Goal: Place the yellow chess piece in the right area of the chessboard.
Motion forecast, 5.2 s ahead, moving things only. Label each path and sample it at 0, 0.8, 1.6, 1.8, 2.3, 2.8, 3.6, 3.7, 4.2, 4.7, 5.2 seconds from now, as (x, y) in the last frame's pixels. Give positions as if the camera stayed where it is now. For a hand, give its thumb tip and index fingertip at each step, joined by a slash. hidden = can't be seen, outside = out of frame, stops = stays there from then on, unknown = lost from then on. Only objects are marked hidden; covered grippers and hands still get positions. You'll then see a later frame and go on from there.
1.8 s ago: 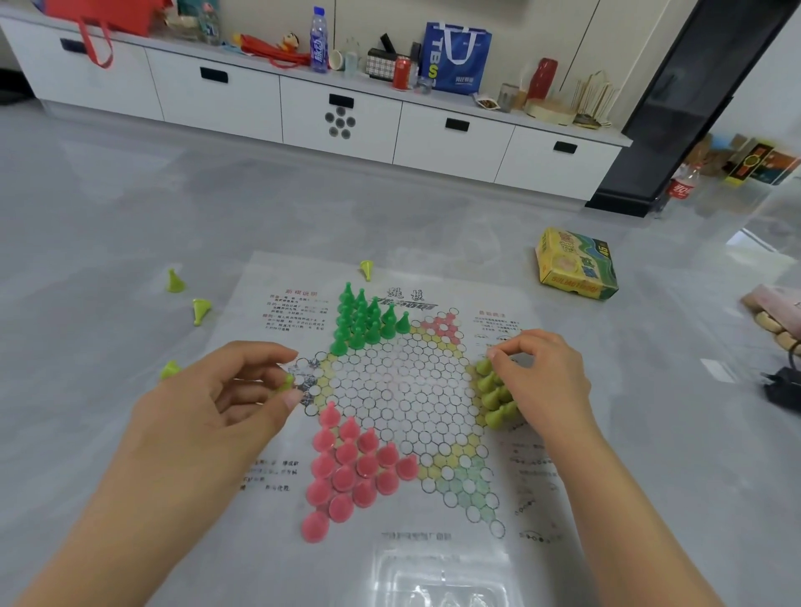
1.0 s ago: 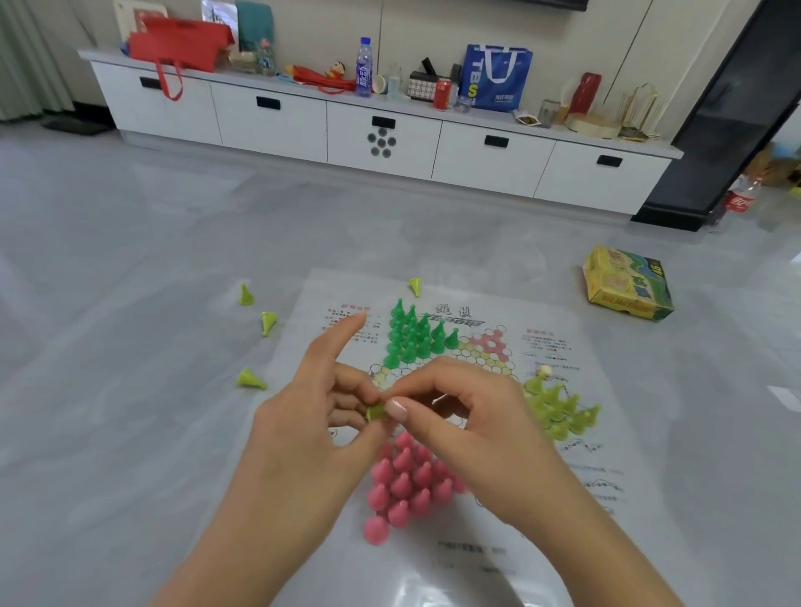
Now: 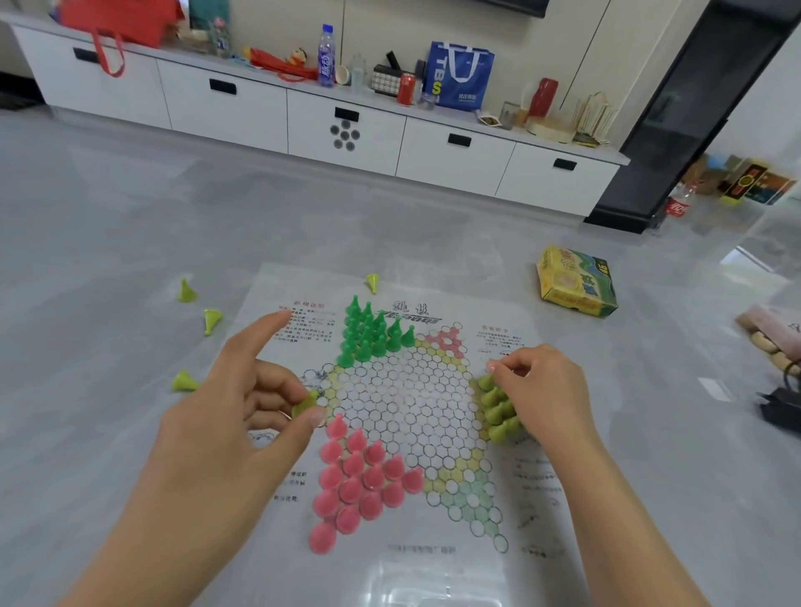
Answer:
yellow cone chess piece: (304, 404) (328, 415) (376, 390) (385, 382) (410, 373) (422, 352) (487, 336) (487, 336) (518, 326) (540, 359) (485, 439)
yellow cone chess piece: (185, 382) (185, 382) hidden hidden hidden hidden hidden hidden hidden hidden (253, 457)
yellow cone chess piece: (210, 320) (210, 320) hidden hidden hidden hidden hidden hidden hidden hidden (247, 426)
yellow cone chess piece: (186, 292) (186, 292) hidden hidden hidden hidden hidden hidden hidden hidden (275, 432)
yellow cone chess piece: (372, 283) (372, 283) (372, 283) (372, 283) (372, 283) (372, 283) (355, 292) (352, 294) (330, 307) (263, 419) (269, 411)
left hand: (326, 418)/(318, 333) (344, 425)/(333, 335) (238, 305)/(223, 292) (199, 278)/(186, 291) (235, 273)/(220, 274) (229, 276)/(230, 273) (405, 274)/(365, 275) (397, 278)/(359, 278) (327, 249)/(356, 283) (265, 354)/(286, 379) (271, 423)/(290, 378)
right hand: (492, 356)/(491, 374) (331, 413)/(319, 409) (376, 375)/(371, 372) (384, 366)/(382, 361) (411, 357)/(409, 347) (432, 333)/(427, 327) (505, 316)/(497, 327) (506, 316)/(498, 328) (538, 325)/(531, 312) (563, 365)/(549, 356) (490, 420)/(485, 427)

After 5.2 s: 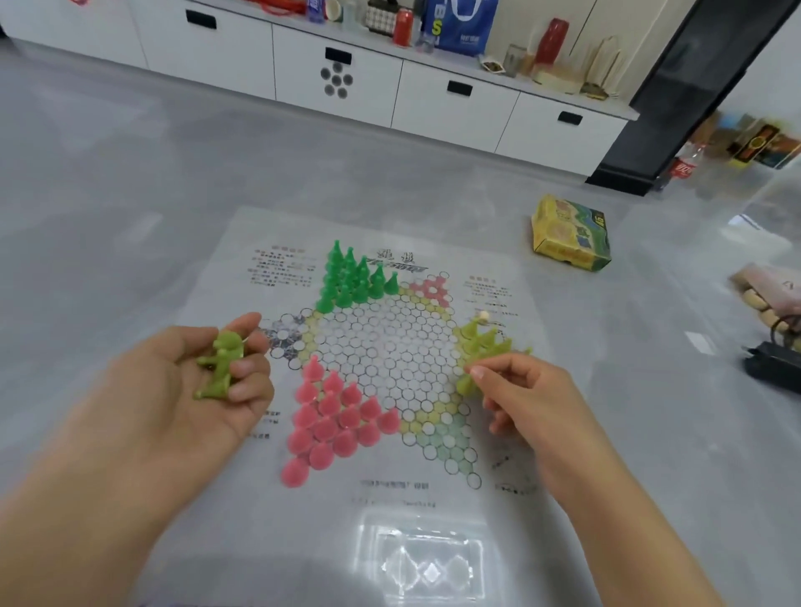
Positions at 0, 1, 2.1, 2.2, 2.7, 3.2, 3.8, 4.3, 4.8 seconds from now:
yellow cone chess piece: (213, 388) (228, 393) hidden hidden hidden hidden hidden hidden hidden
yellow cone chess piece: (213, 362) (234, 361) hidden hidden hidden hidden hidden hidden hidden
yellow cone chess piece: (225, 355) (247, 357) hidden hidden hidden (354, 394) (368, 376) (373, 388) (368, 370)
yellow cone chess piece: (229, 342) (256, 342) (335, 344) (370, 372) (405, 367) (455, 357) (461, 367) stops
left hand: (229, 352)/(258, 313) (262, 358)/(281, 316) (372, 333)/(354, 349) (416, 362)/(391, 376) (401, 336)/(401, 375) (374, 391)/(389, 374) (380, 374)/(386, 381) (402, 386)/(388, 401) (388, 372)/(385, 376)
right hand: (470, 365)/(465, 371) (471, 362)/(463, 360) (464, 371)/(460, 370) (465, 362)/(460, 363) (410, 371)/(405, 358) (459, 334)/(457, 350) (463, 342)/(462, 357) (457, 344)/(455, 346) (388, 345)/(378, 355)

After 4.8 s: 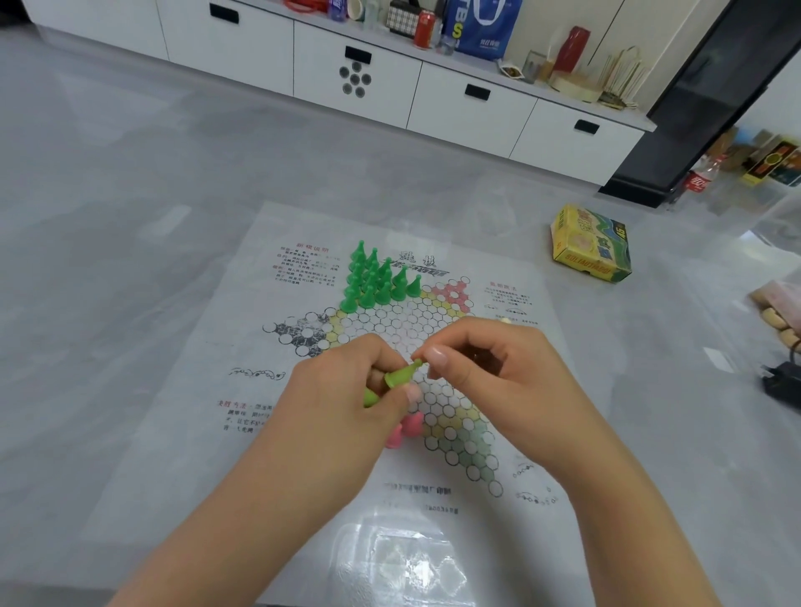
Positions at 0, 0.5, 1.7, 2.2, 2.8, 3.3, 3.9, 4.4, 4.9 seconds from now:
yellow cone chess piece: hidden hidden hidden hidden hidden hidden hidden (348, 356) (361, 373)
yellow cone chess piece: hidden hidden (394, 379) (393, 377) (398, 375) (439, 314) (478, 337) stops
yellow cone chess piece: (400, 374) (496, 330) (480, 356) stops
left hand: (417, 376)/(415, 381) (382, 383)/(427, 354) (412, 369)/(419, 372) (409, 368)/(418, 368) (419, 372)/(407, 350) (410, 369)/(415, 327) (371, 362)/(391, 344) (377, 332)/(380, 332) (381, 363)/(395, 352)
right hand: (420, 350)/(410, 360) (511, 317)/(506, 321) (488, 343)/(480, 352) (485, 345)/(478, 352) (423, 342)/(412, 350) (452, 299)/(445, 310) (485, 313)/(482, 319) (485, 319)/(481, 329) (488, 292)/(476, 300)

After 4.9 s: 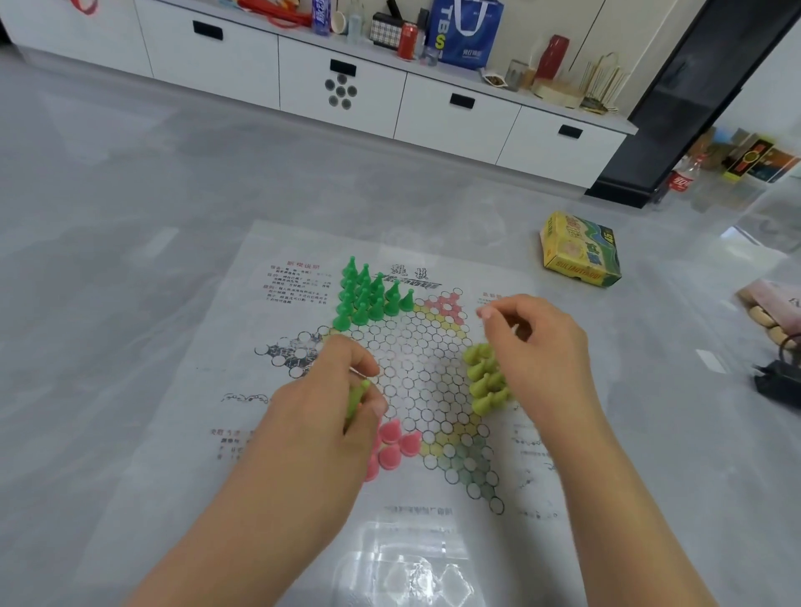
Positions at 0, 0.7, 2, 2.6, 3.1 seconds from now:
yellow cone chess piece: (355, 398) (361, 389) (469, 340) stops
left hand: (375, 385)/(389, 374) (363, 391)/(391, 336) (334, 374)/(343, 323) (328, 363)/(345, 335) (333, 347)/(348, 337)
right hand: (480, 306)/(469, 314) (358, 373)/(359, 390) (479, 317)/(476, 325) (501, 321)/(496, 314) (469, 301)/(463, 298)

